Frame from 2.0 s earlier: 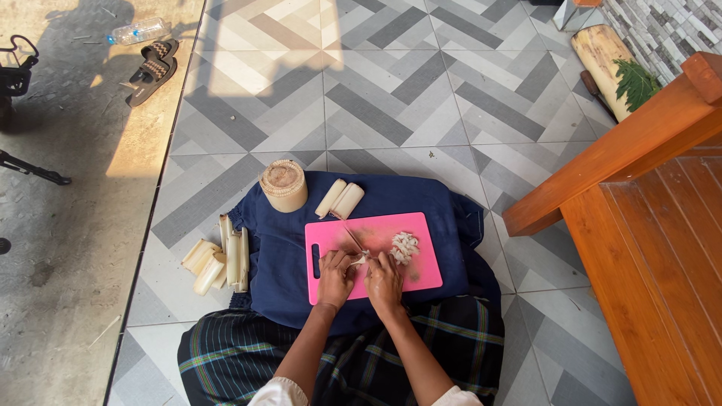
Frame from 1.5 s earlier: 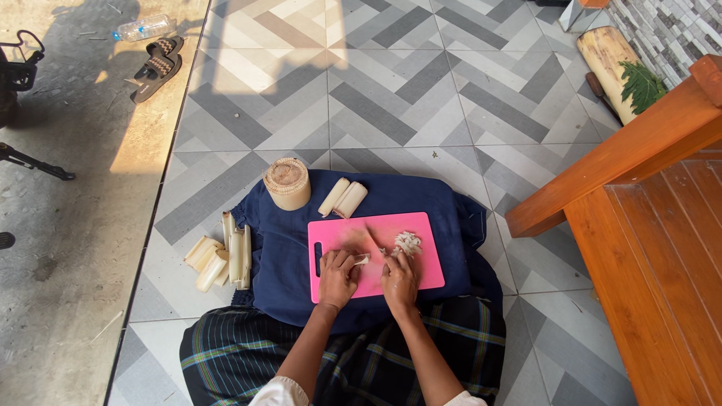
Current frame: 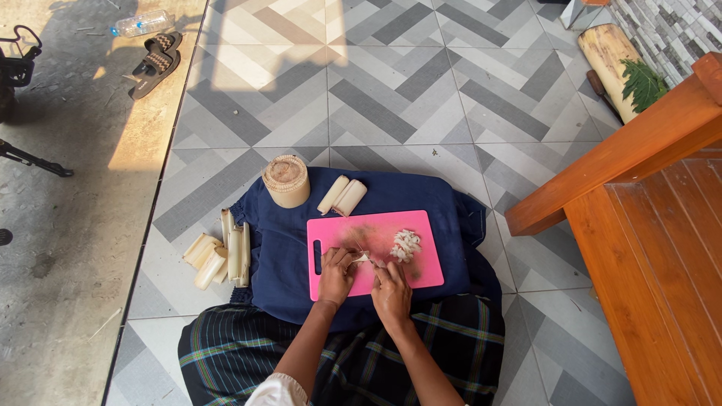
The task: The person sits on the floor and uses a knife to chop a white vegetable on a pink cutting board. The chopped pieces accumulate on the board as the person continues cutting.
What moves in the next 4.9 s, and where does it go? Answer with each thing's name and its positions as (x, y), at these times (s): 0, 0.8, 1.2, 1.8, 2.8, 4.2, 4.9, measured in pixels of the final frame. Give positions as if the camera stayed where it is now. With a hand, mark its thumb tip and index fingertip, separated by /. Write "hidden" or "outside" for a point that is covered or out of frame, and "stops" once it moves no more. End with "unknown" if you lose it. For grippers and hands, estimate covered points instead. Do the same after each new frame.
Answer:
kitchen knife with black handle: (370, 261) (363, 249) (363, 246) (385, 247) (371, 260) (361, 246) (383, 247)
right hand: (377, 272)/(376, 267) (375, 267)/(371, 257) (372, 267)/(370, 254) (391, 262)/(391, 257) (375, 273)/(372, 262) (367, 274)/(367, 256) (390, 264)/(388, 254)

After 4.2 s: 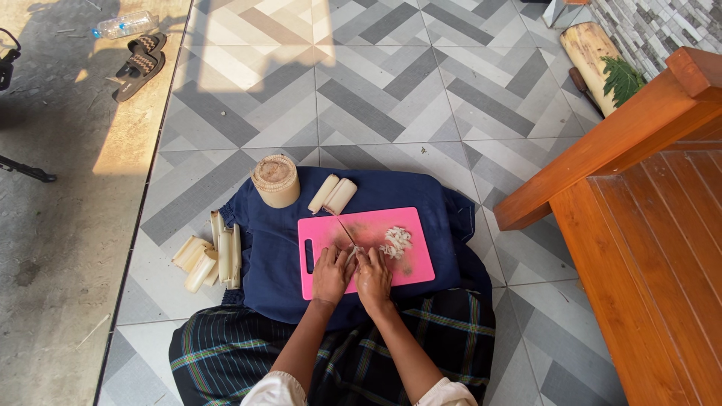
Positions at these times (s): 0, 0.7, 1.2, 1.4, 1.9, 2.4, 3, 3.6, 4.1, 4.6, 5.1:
kitchen knife with black handle: (354, 244) (376, 244) (362, 256) (360, 256) (351, 245) (350, 243) (352, 240) (370, 241) (362, 256) (355, 247) (363, 244)
right hand: (360, 271)/(360, 253) (383, 260)/(380, 251) (366, 267)/(364, 259) (365, 267)/(362, 258) (362, 268)/(358, 252) (359, 267)/(356, 249) (361, 256)/(357, 247) (379, 255)/(376, 248) (366, 268)/(362, 257) (366, 272)/(362, 257) (371, 262)/(368, 252)

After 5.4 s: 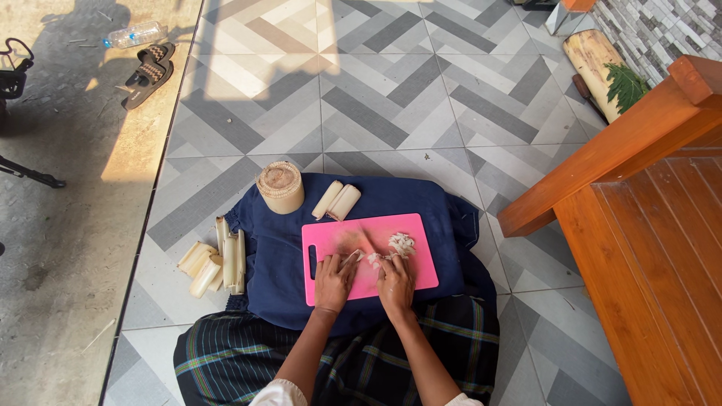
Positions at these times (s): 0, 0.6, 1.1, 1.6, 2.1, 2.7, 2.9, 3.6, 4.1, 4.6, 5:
kitchen knife with black handle: (373, 250) (360, 254) (366, 262) (358, 253) (357, 250) (355, 247) (355, 246) (372, 249) (397, 235) (404, 232) (376, 258)
small white vegetable stalk strip: (355, 257) (354, 258) (354, 257) (354, 259) (353, 259) (352, 258) (352, 258) (352, 257) (346, 267) (341, 278) (353, 264)
left hand: (355, 266)/(358, 250) (355, 267)/(357, 256) (355, 267)/(357, 253) (356, 267)/(356, 254) (358, 267)/(356, 253) (356, 267)/(355, 254) (354, 268)/(355, 254) (353, 266)/(350, 249) (372, 262)/(372, 249) (379, 250)/(383, 236) (359, 269)/(347, 254)
right hand: (382, 266)/(380, 258) (371, 278)/(368, 265) (371, 274)/(369, 266) (367, 279)/(365, 260) (363, 279)/(363, 258) (363, 274)/(361, 255) (365, 267)/(362, 255) (378, 261)/(377, 254) (400, 246)/(401, 241) (407, 242)/(406, 235) (384, 274)/(385, 265)

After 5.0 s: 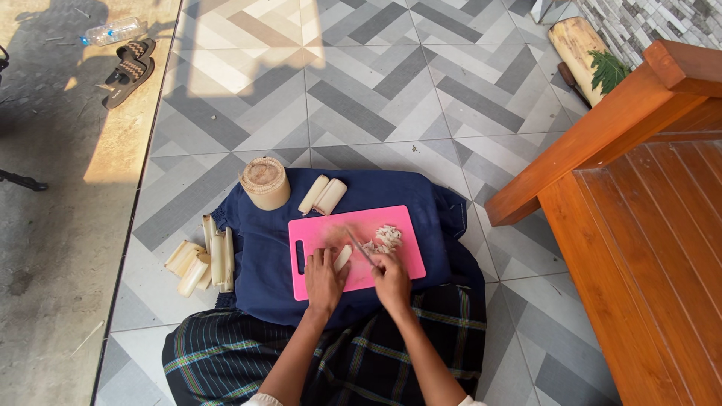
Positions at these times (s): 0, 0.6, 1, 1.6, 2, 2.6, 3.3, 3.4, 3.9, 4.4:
kitchen knife with black handle: (364, 251) (375, 247) (361, 263) (356, 255) (357, 260) (349, 243) (355, 255) (354, 256) (344, 249) (344, 247)
right hand: (373, 268)/(373, 259) (383, 263)/(381, 253) (366, 278)/(364, 265) (363, 273)/(360, 261) (360, 272)/(359, 261) (356, 269)/(354, 253) (360, 265)/(357, 258) (357, 267)/(356, 260) (352, 276)/(351, 259) (350, 270)/(350, 255)

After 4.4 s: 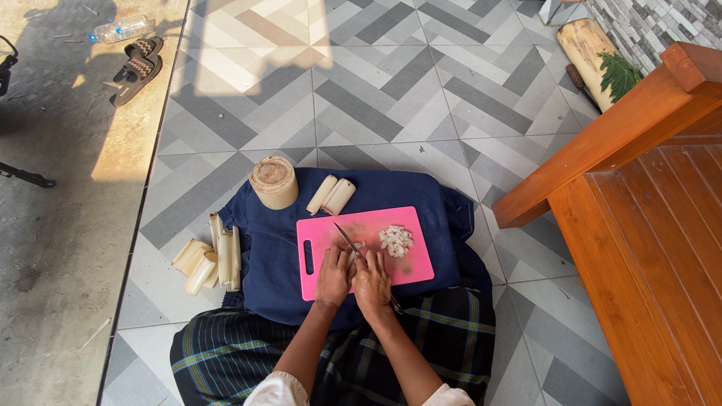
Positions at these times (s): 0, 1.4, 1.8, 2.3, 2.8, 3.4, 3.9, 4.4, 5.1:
kitchen knife with black handle: (353, 247) (360, 252) (358, 249) (365, 245) (367, 259) (361, 250) (366, 245) (367, 259) (360, 252)
right hand: (360, 270)/(359, 255) (372, 270)/(369, 263) (371, 268)/(368, 263) (374, 261)/(371, 254) (374, 271)/(371, 263) (372, 268)/(367, 259) (374, 260)/(373, 256) (372, 271)/(370, 264) (369, 276)/(366, 262)

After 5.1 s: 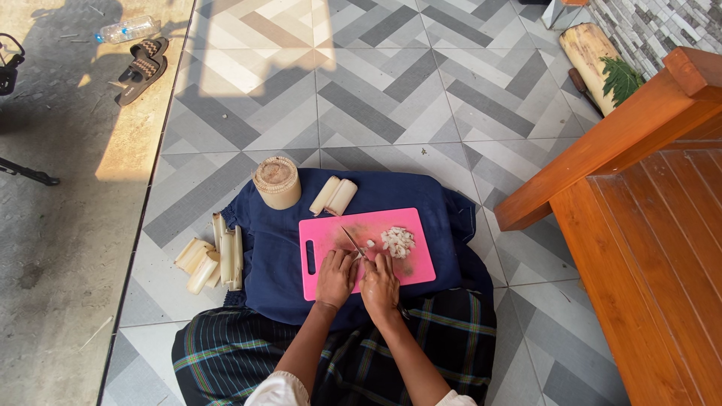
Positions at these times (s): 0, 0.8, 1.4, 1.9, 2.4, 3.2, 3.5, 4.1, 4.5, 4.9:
right hand: (369, 276)/(366, 261) (371, 272)/(368, 264) (370, 268)/(369, 264) (373, 270)/(370, 262) (371, 270)/(368, 263) (374, 274)/(372, 266) (372, 274)/(369, 265) (367, 262)/(367, 260) (381, 267)/(379, 256) (370, 274)/(367, 263)

